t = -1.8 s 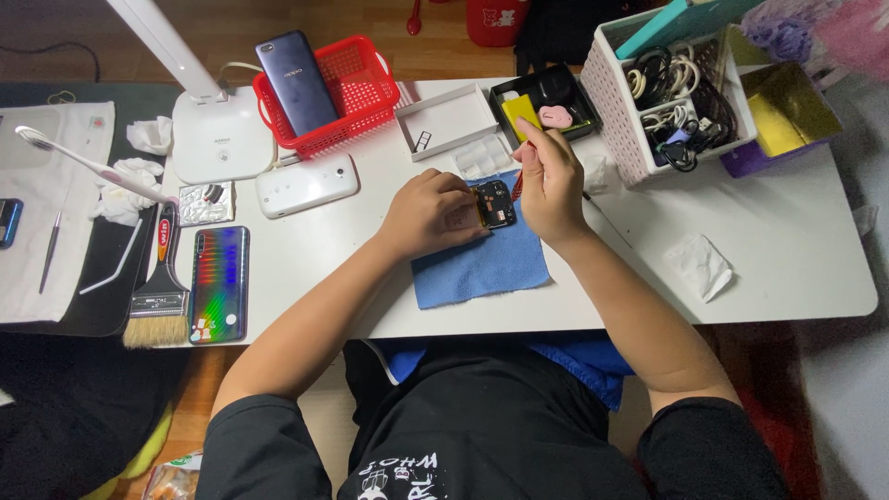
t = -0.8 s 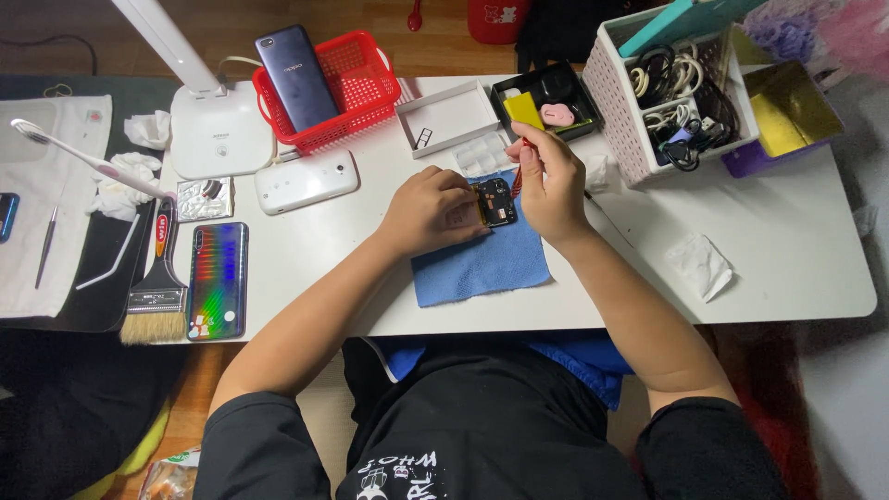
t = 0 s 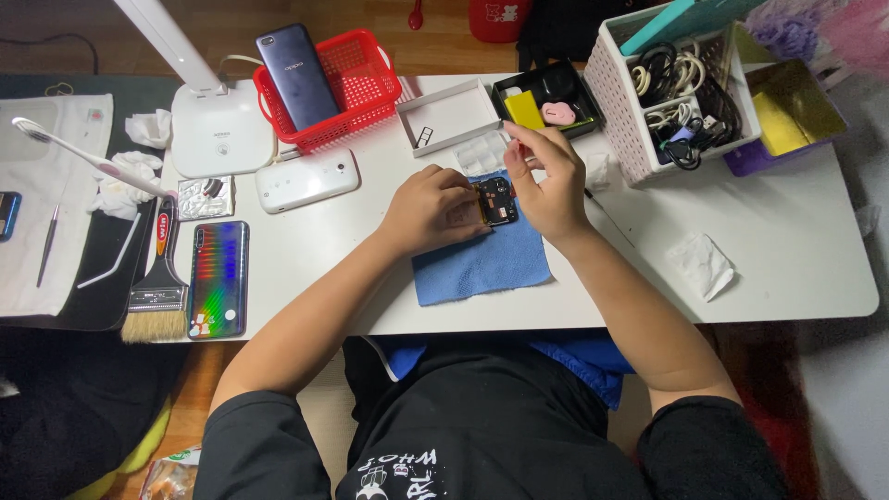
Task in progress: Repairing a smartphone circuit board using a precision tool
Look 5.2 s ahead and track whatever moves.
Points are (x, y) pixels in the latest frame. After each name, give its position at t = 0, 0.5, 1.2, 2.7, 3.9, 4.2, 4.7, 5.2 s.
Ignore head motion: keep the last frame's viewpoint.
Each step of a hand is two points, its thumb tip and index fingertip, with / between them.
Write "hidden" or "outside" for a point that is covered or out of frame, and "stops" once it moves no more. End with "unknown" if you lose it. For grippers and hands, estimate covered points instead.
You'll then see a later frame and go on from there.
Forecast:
red precision screwdriver: (521, 164) (517, 176) (519, 176) (519, 175) (520, 162) (518, 177) (520, 157) (537, 151)
right hand: (510, 149)/(508, 125) (520, 145)/(511, 123) (525, 146)/(511, 127) (523, 146)/(515, 127) (501, 157)/(503, 136) (519, 147)/(510, 127) (512, 150)/(512, 129) (541, 140)/(534, 118)

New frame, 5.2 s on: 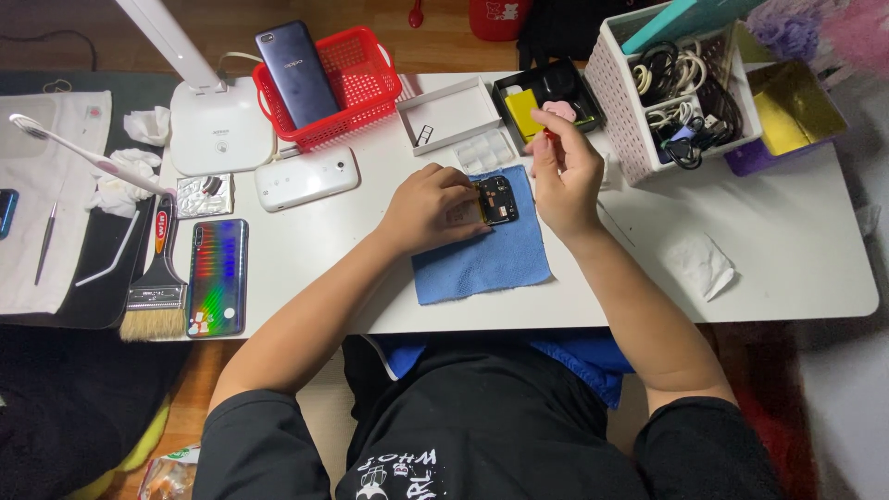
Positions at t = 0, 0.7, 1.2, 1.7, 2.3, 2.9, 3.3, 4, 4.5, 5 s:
left hand: (486, 228)/(476, 197) (487, 227)/(476, 196) (488, 227)/(476, 196) (487, 229)/(478, 198) (487, 223)/(476, 196) (485, 211)/(483, 198) (480, 197)/(479, 192) stops
right hand: (542, 139)/(536, 117) (515, 208)/(520, 206) (513, 201)/(520, 205) (511, 197)/(524, 202) (500, 184)/(512, 188) (478, 190)/(489, 189) (478, 188)/(486, 185) (479, 186)/(481, 180) (479, 189)/(474, 186) (476, 192)/(472, 188)

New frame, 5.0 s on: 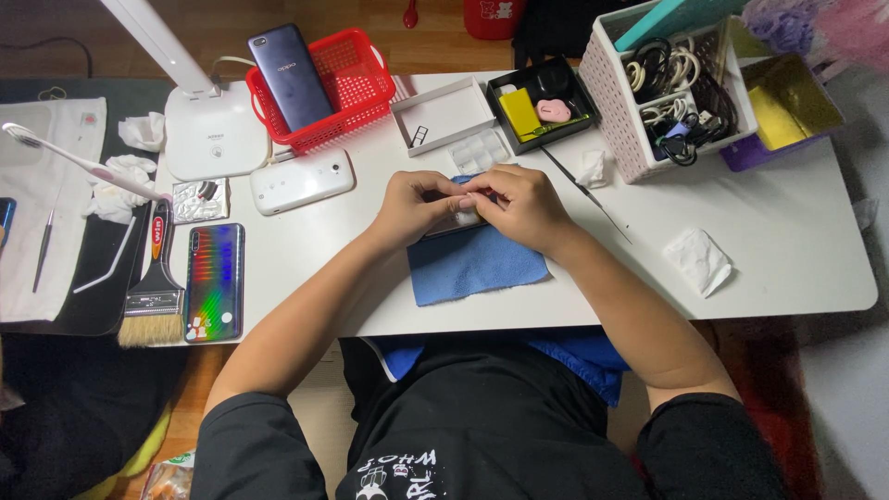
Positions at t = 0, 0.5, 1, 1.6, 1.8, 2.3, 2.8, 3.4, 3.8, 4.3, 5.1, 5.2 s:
left hand: (475, 202)/(468, 189) (474, 205)/(466, 192) (471, 207)/(462, 195) (472, 204)/(465, 195) (473, 204)/(466, 196) (473, 200)/(471, 189) (469, 187)/(475, 178) (457, 176)/(461, 169) (462, 180)/(466, 175) stops
right hand: (469, 192)/(465, 189) (470, 192)/(469, 188) (469, 193)/(476, 183) (470, 191)/(474, 189) (470, 192)/(475, 192) (475, 185)/(473, 184) (489, 172)/(486, 174) (493, 170)/(486, 170) (496, 166)/(487, 171) (494, 172)/(485, 171) (492, 177)/(481, 175) (492, 178)/(481, 178)

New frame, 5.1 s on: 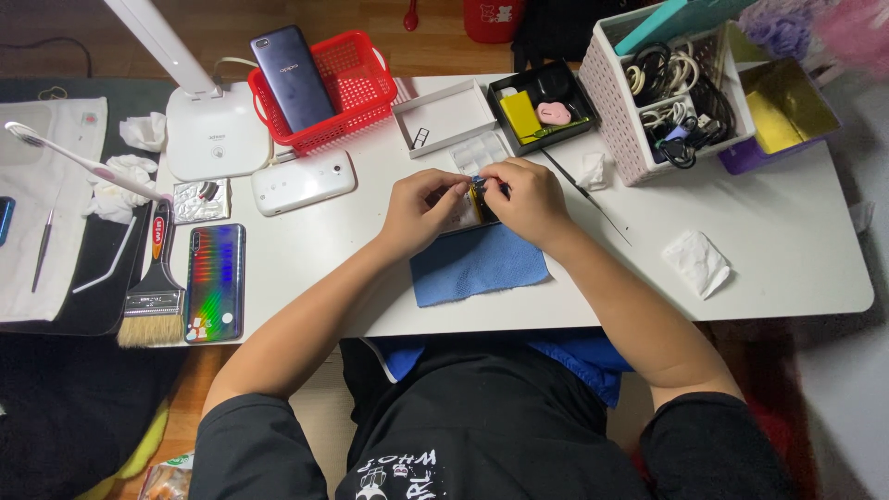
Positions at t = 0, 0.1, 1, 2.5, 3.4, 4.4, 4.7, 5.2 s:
left hand: (464, 183)/(468, 179) (464, 183)/(469, 178) (465, 182)/(469, 180) (464, 184)/(468, 181) (466, 195)/(468, 188) (465, 201)/(469, 191) stops
right hand: (493, 179)/(482, 177) (493, 180)/(482, 180) (495, 185)/(482, 188) (496, 185)/(490, 184) (488, 181)/(485, 173) (505, 181)/(495, 169) (509, 180)/(500, 168) (510, 174)/(500, 168)

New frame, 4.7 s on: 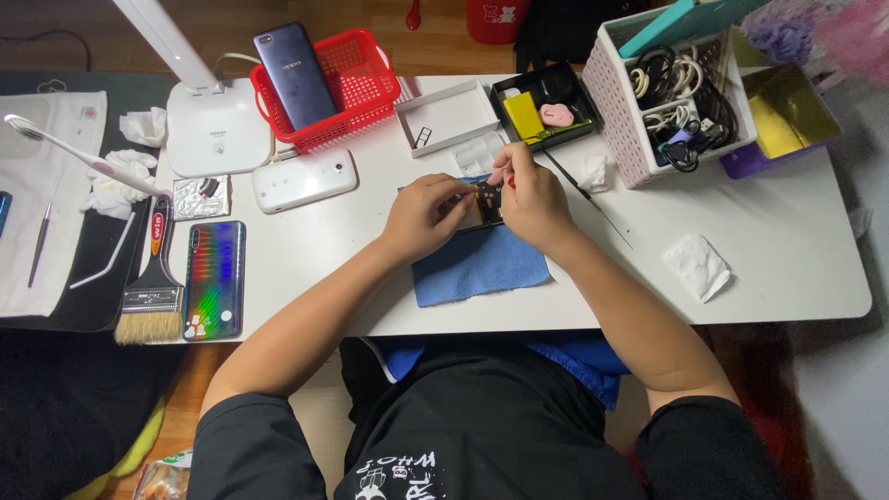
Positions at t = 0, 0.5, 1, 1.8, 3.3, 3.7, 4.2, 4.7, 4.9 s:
red precision screwdriver: (511, 181) (511, 180) (512, 183) (510, 188) (497, 207) (499, 205) (508, 196) stops
right hand: (512, 180)/(503, 167) (513, 174)/(503, 168) (507, 174)/(505, 169) (515, 178)/(505, 171) (494, 182)/(479, 167) (489, 180)/(474, 160) (478, 181)/(480, 181) stops

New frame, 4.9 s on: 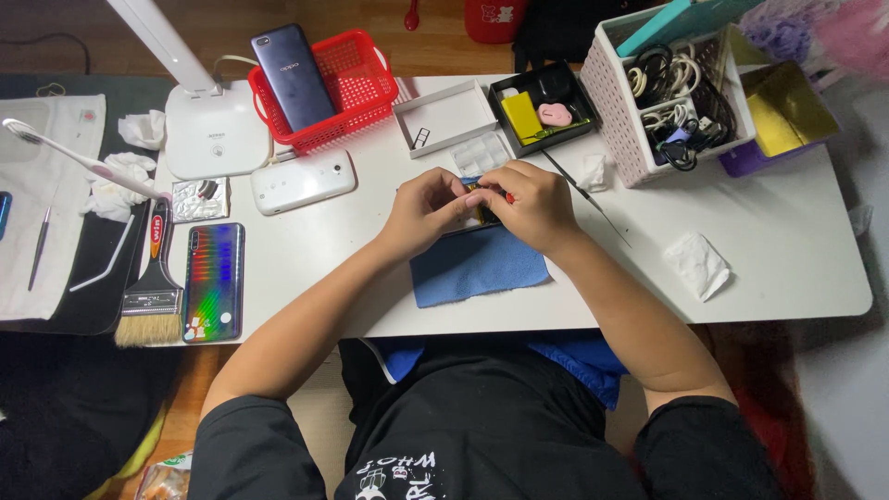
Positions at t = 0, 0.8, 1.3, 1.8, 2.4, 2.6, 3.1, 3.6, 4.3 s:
red precision screwdriver: (507, 197) (507, 198) (554, 151) (511, 171) (501, 167) (502, 168) (511, 173) stops
left hand: (478, 200)/(465, 198) (481, 203)/(471, 210) (475, 197)/(461, 196) (475, 230)/(464, 192) (477, 256)/(472, 200) (476, 257)/(465, 198) (488, 240)/(488, 229) (494, 240)/(484, 235) (493, 239)/(488, 237)
right hand: (475, 188)/(482, 184) (467, 196)/(482, 188) (544, 144)/(549, 102) (529, 145)/(517, 137) (514, 150)/(504, 143) (519, 146)/(507, 140) (530, 141)/(517, 135) stops

